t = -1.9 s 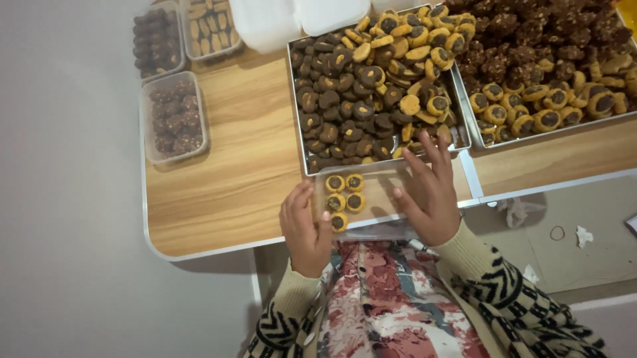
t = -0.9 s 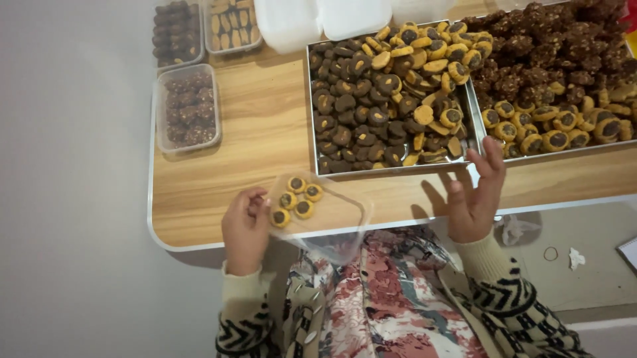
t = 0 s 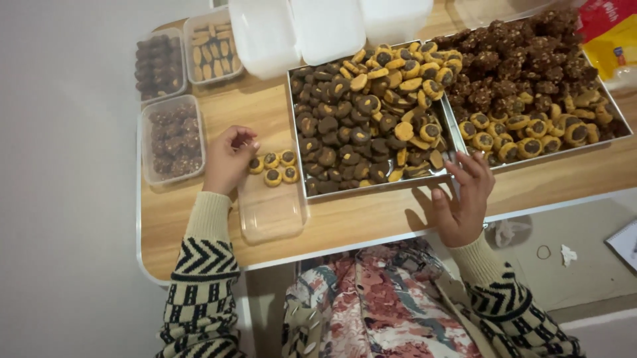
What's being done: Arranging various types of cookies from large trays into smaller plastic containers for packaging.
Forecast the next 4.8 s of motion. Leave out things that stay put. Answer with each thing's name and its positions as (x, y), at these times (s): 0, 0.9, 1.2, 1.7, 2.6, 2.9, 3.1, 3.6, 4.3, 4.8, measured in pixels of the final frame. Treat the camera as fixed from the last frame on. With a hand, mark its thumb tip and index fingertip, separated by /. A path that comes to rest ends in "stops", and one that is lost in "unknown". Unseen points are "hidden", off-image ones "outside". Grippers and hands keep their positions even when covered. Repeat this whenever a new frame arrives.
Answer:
round yellow cookie with chocolate center: (430, 131) (430, 131) (430, 130) (435, 127) (441, 127) (441, 128) (442, 129) (443, 128) (440, 130) (391, 138)
left hand: (259, 144)/(254, 134) (232, 128)/(248, 128) (232, 128)/(249, 128) (227, 129)/(246, 129) (227, 128)/(245, 129) (227, 128)/(245, 129) (227, 127)/(245, 129) (227, 128)/(245, 129) (230, 128)/(247, 130) (238, 129)/(251, 130)
right hand: (433, 189)/(445, 163) (423, 139)/(433, 119) (424, 144)/(434, 122) (429, 138)/(439, 120) (431, 135)/(450, 124) (430, 135)/(451, 124) (430, 134)/(453, 123) (436, 135)/(457, 119) (431, 137)/(455, 121) (382, 155)/(398, 136)

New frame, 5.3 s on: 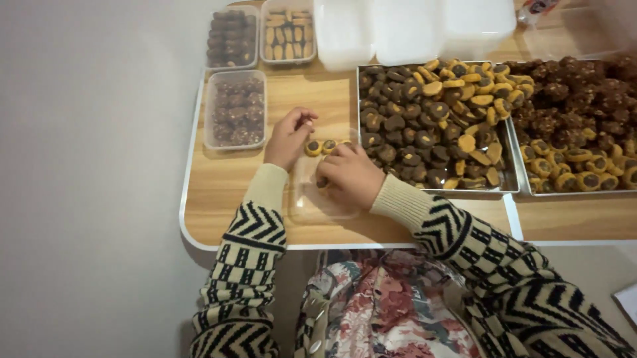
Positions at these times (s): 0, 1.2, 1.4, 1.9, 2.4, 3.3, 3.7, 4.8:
round yellow cookie with chocolate center: (322, 180) (311, 161) stops
right hand: (328, 194)/(325, 181) (339, 151)/(346, 146) (410, 117)/(404, 112) (475, 127)/(478, 124) (466, 155)/(466, 135) (477, 155)/(480, 143) (466, 165)/(469, 145) (463, 157)/(468, 148)

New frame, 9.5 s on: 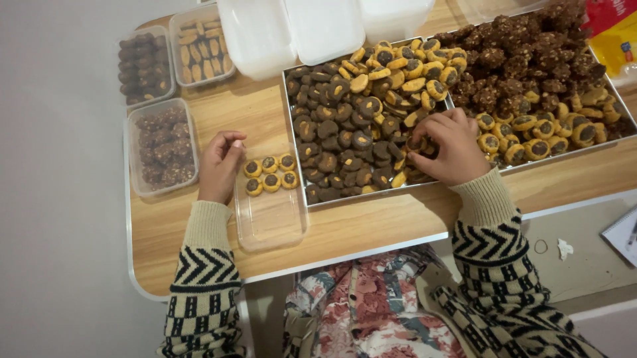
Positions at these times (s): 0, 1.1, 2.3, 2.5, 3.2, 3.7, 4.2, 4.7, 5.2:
round yellow cookie with chocolate center: (416, 145) (415, 148) (417, 144) (417, 144) (414, 145) (388, 154) (305, 196) (301, 196) (297, 196)
right hand: (412, 157)/(418, 143) (410, 155)/(419, 144) (415, 159)/(412, 140) (417, 160)/(412, 140) (408, 159)/(407, 139) (381, 169)/(380, 147) (305, 213)/(290, 191) (291, 201)/(288, 193) (291, 196)/(291, 190)

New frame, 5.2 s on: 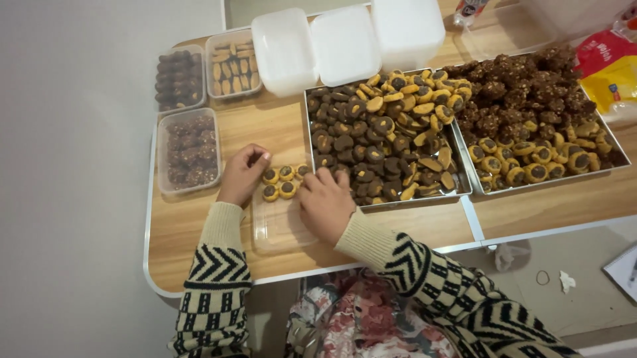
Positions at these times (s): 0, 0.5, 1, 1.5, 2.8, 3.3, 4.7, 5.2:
round yellow cookie with chocolate center: (444, 113) (444, 113) (444, 113) (446, 114) (441, 128) (410, 144) (430, 139) (422, 142)
left hand: (268, 157)/(271, 156) (258, 148)/(269, 149) (250, 146)/(265, 149) (252, 147)/(265, 148) (259, 152)/(264, 147) (261, 153)/(265, 148) (232, 150)/(237, 149) (234, 150)/(237, 145)
right hand: (304, 205)/(304, 199) (431, 151)/(440, 145) (447, 133)/(457, 112) (431, 132)/(442, 107) (427, 134)/(442, 120) (399, 157)/(412, 136) (420, 141)/(422, 118) (408, 150)/(414, 135)

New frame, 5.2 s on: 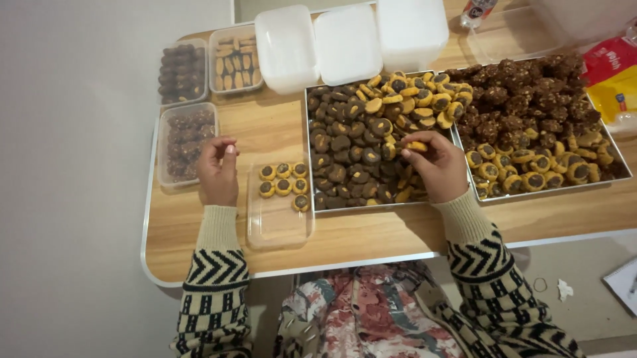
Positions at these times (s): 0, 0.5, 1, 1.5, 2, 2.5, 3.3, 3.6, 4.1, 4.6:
round yellow cookie with chocolate center: (488, 171) (488, 171) (488, 171) (488, 171) hidden hidden (488, 174) (478, 174) (375, 173) (361, 174)
left hand: (229, 145)/(233, 141) (234, 146)/(236, 143) (239, 146)/(241, 145) (238, 146)/(241, 146) (238, 147)/(241, 146) (237, 150)/(242, 149) (237, 149)/(242, 148) (238, 152)/(243, 151) (246, 153)/(249, 151) (252, 156)/(256, 154)
right hand: (402, 153)/(408, 138) (409, 145)/(408, 134) (402, 155)/(402, 143) (387, 158)/(388, 145) (438, 144)/(436, 133) (486, 170)/(491, 164) (484, 177)/(487, 165) (465, 181)/(468, 168) (376, 185)/(371, 161) (366, 184)/(358, 161)

